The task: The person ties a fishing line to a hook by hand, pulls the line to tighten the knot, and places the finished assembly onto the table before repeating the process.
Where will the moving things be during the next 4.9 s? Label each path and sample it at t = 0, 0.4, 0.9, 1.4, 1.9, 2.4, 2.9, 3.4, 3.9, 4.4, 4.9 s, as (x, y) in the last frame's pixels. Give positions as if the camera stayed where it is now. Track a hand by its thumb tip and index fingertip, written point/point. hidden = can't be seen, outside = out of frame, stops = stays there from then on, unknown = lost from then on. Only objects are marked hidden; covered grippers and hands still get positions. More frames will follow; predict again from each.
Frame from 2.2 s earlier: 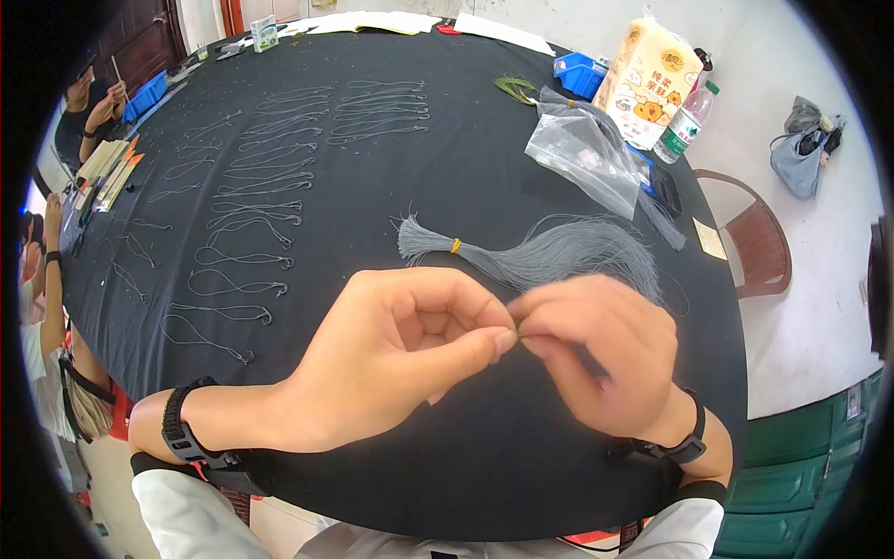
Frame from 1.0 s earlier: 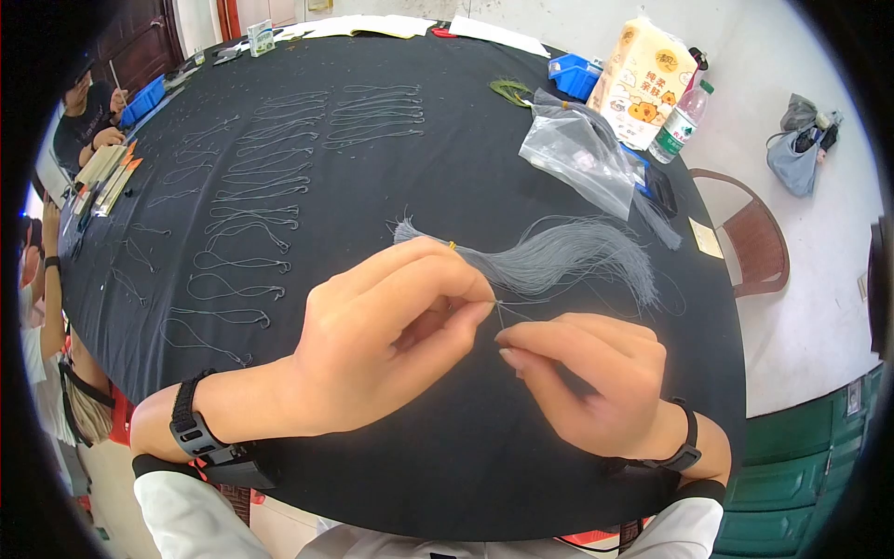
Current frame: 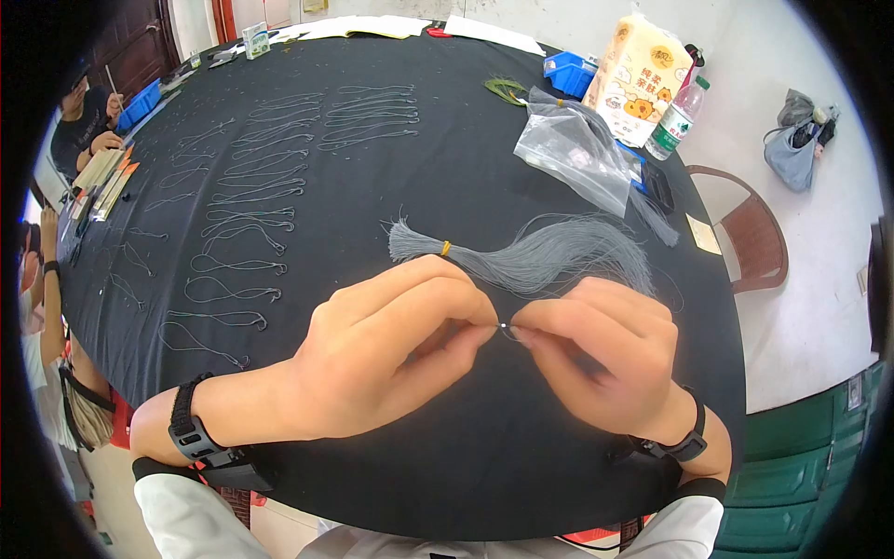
gray fishing line: (508, 331) (508, 324) (513, 342) (514, 343) (519, 365) (509, 330) (519, 347) (517, 338) (527, 320) (522, 351) (515, 362)
small metal fishing hook: (500, 326) (494, 315) (505, 339) (507, 351) (518, 366) (495, 322) (513, 366) (505, 344) (503, 341) (520, 371) (512, 363)
left hand: (464, 331)/(479, 318) (455, 322)/(470, 307) (471, 346)/(490, 332) (474, 358)/(492, 340) (477, 370)/(492, 357) (463, 328)/(480, 314) (475, 360)/(496, 353) (469, 343)/(485, 332) (467, 348)/(488, 331) (484, 376)/(504, 360) (476, 358)/(496, 347)
right hand: (526, 333)/(531, 319) (520, 359)/(529, 338) (531, 352)/(537, 331) (532, 330)/(539, 315) (506, 358)/(487, 348) (500, 385)/(493, 373) (541, 325)/(537, 312) (499, 377)/(491, 358) (546, 397)/(524, 365) (543, 329)/(533, 316) (504, 367)/(492, 355)

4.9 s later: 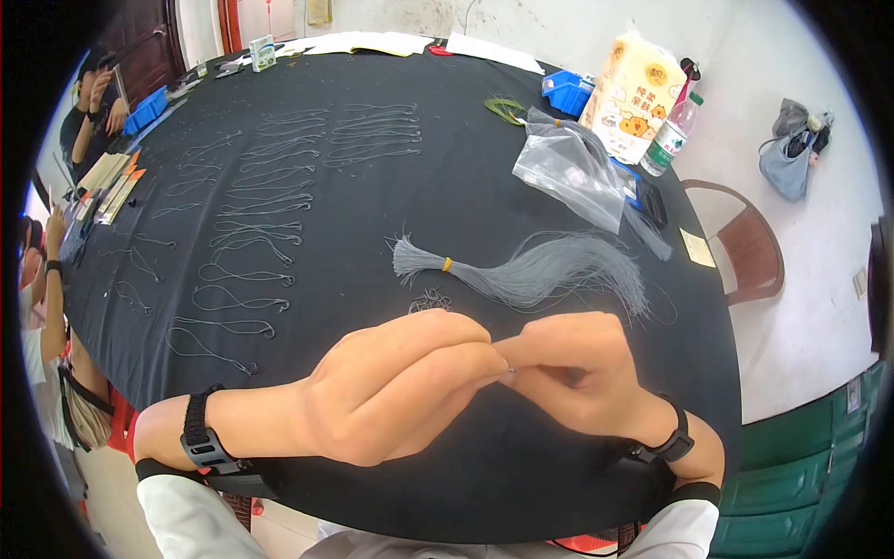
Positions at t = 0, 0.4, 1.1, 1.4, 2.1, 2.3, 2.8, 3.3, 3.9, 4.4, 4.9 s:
gray fishing line: (511, 369) (526, 344) (514, 362) (521, 373) (524, 390) (526, 369) (519, 370) (523, 349) (535, 412) (526, 376) (506, 353)
small metal fishing hook: (508, 369) (506, 360) (504, 365) (516, 390) (514, 383) (522, 386) (520, 387) (512, 367) (519, 390) (509, 355) (505, 351)
left hand: (476, 365)/(494, 354) (467, 360)/(490, 348) (472, 366)/(486, 354) (475, 382)/(495, 377) (465, 392)/(490, 368) (490, 393)/(502, 370) (480, 380)/(500, 371) (468, 365)/(491, 354) (489, 373)/(504, 362) (467, 351)/(485, 344) (478, 353)/(489, 342)
right hand: (501, 374)/(490, 363) (516, 400)/(517, 383) (498, 407)/(492, 393) (535, 355)/(536, 341) (539, 377)/(537, 353) (532, 351)/(539, 334) (526, 355)/(520, 335) (509, 406)/(504, 395) (495, 389)/(474, 381) (526, 294)/(508, 281) (515, 362)/(499, 362)

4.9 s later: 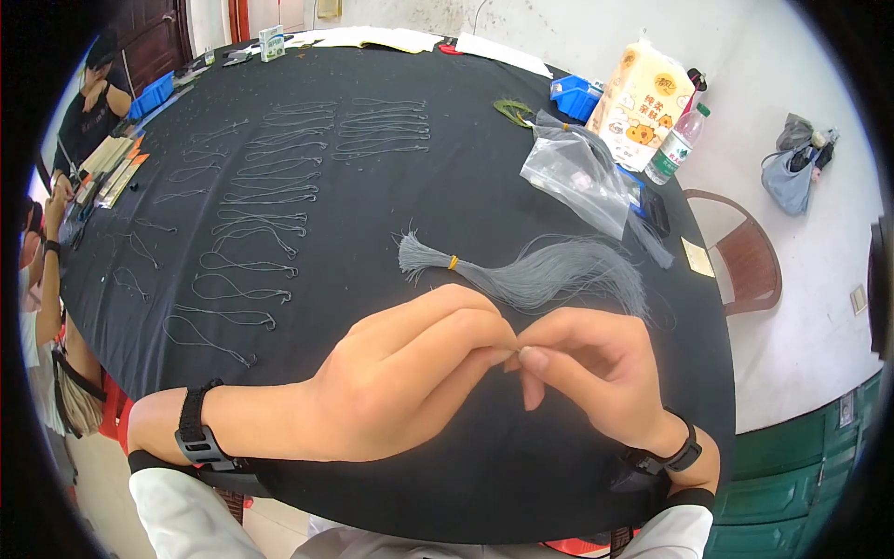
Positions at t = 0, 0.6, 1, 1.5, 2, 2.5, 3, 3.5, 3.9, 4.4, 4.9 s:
gray fishing line: (517, 352) (502, 355) (509, 347) (491, 360) (516, 329) (531, 324) (579, 301) (603, 265) (591, 270) (506, 329) (514, 342)
left hand: (489, 352)/(501, 341) (473, 341)/(504, 312) (485, 380)/(500, 349) (474, 354)/(484, 339) (485, 345)/(477, 339) (488, 342)/(483, 342) (485, 348)/(482, 350) (469, 318)/(472, 310) (448, 304)/(459, 292) (463, 331)/(475, 315) (459, 351)/(482, 326)
right hand: (525, 362)/(508, 361) (540, 350)/(511, 350) (523, 363)/(510, 359) (520, 358)/(509, 344) (571, 324)/(549, 305) (699, 233)/(670, 221) (744, 190)/(728, 169) (774, 195)/(760, 175) (778, 183)/(772, 163) (523, 334)/(511, 325) (523, 351)/(503, 346)

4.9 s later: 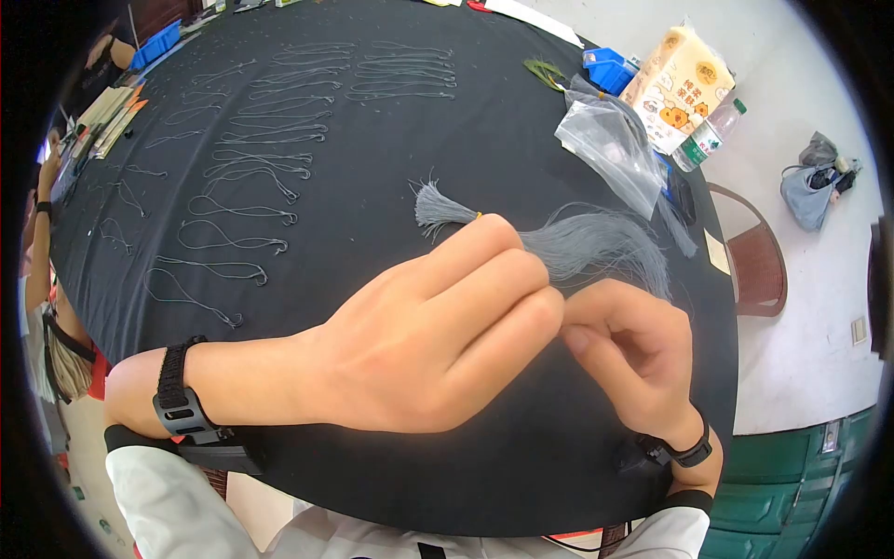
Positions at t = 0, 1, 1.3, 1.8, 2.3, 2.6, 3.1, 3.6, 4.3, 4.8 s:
gray fishing line: (563, 321) (581, 317) (606, 306) (568, 305) (591, 314) (533, 378) (531, 376) (536, 368) (568, 345) (551, 359)
left hand: (494, 327)/(532, 300) (482, 406)/(503, 389) (476, 418)/(500, 406) (499, 292)/(513, 288) (481, 277)/(488, 271) (483, 307)/(491, 299) (439, 274)/(434, 272) (485, 301)/(483, 282) (483, 285)/(487, 277) (489, 287)/(494, 274)
right hand: (567, 332)/(547, 325) (612, 237)/(596, 235) (640, 240)/(601, 227) (600, 297)/(573, 252) (618, 245)/(603, 216) (512, 331)/(508, 295) (481, 314)/(478, 307) (498, 304)/(503, 298) (555, 268)/(558, 268) (528, 291)/(538, 292)

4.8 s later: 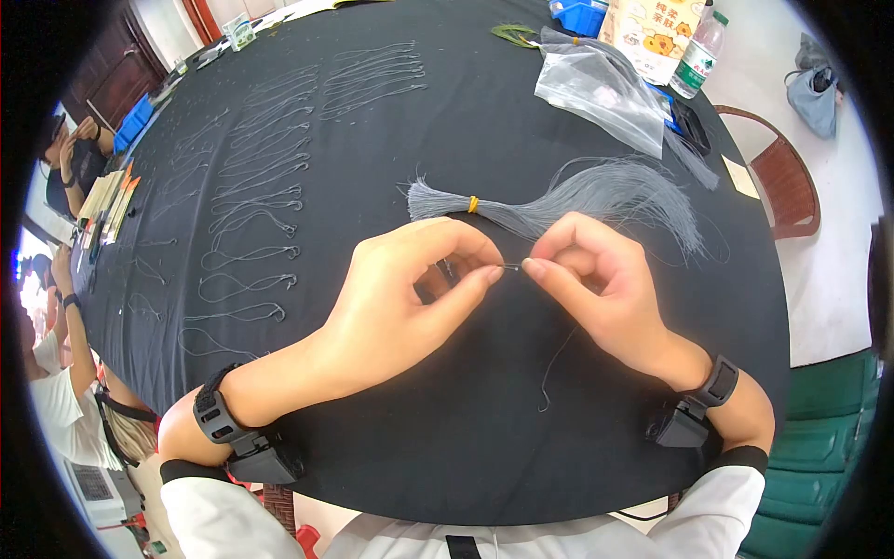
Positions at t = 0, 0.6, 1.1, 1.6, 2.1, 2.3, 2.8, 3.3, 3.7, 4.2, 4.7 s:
small metal fishing hook: (508, 266) (512, 282) (510, 285) (511, 271) (509, 276) (509, 280) (506, 279) (510, 282) (511, 285) (511, 277) (513, 289)
left hand: (488, 275)/(491, 260) (489, 287)/(499, 273) (481, 291)/(496, 279) (486, 280)/(491, 267) (483, 283)/(493, 267) (482, 286)/(493, 270) (476, 280)/(495, 269) (479, 286)/(498, 274) (482, 289)/(501, 278) (483, 288)/(495, 276) (485, 296)/(499, 281)
right hand: (531, 269)/(543, 268) (526, 283)/(522, 282) (524, 288)/(519, 290) (534, 274)/(527, 273) (528, 282)/(527, 283) (526, 286)/(522, 285) (525, 283)/(514, 275) (529, 286)/(514, 288) (525, 288)/(517, 293) (535, 271)/(532, 280) (523, 292)/(520, 295)

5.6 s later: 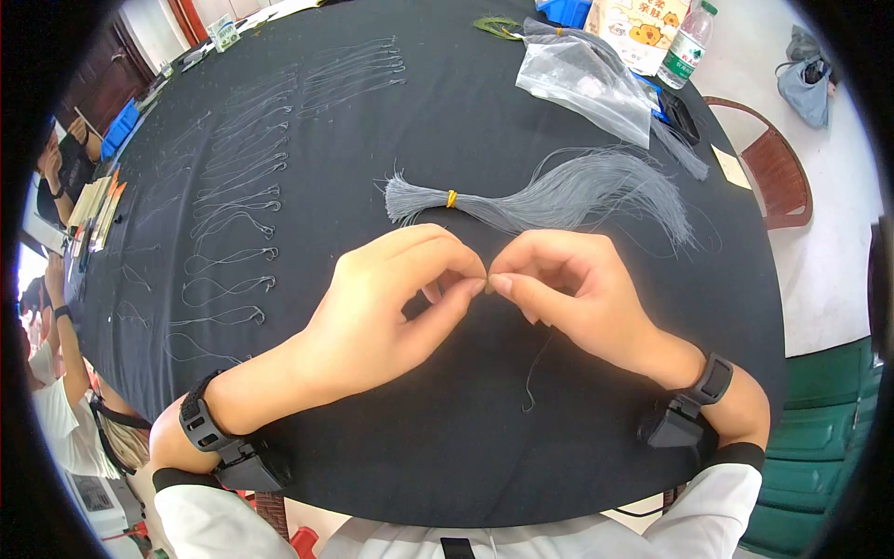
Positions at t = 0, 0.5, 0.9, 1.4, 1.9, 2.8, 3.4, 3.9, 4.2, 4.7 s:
gray fishing line: (548, 337) (524, 290) (565, 264) (558, 264) (552, 267) (539, 261) (493, 240) (500, 257) (492, 250) (491, 256)
small metal fishing hook: (528, 402) (528, 402) (528, 402) (523, 392) hidden hidden hidden (493, 325) (488, 340) (485, 296)
small metal fishing hook: (486, 281) (476, 263) (458, 231) (431, 194) (433, 193) (439, 206) (441, 207) (438, 209) (444, 216) (480, 266)
left hand: (462, 289)/(469, 277) (457, 268)/(457, 265) (446, 231)/(453, 237) (416, 190)/(429, 204) (417, 189)/(435, 205) (424, 205)/(445, 214) (425, 203)/(443, 217) (426, 208)/(443, 219) (432, 215)/(448, 225) (466, 260)/(476, 270)
right hand: (498, 283)/(494, 289) (548, 275)/(554, 269) (546, 401)/(545, 392) (550, 398)/(551, 383) (500, 410)/(501, 395) (508, 375)/(504, 364) (510, 318)/(498, 308) (523, 325)/(528, 309) (506, 333)/(506, 319) (511, 309)/(510, 293)

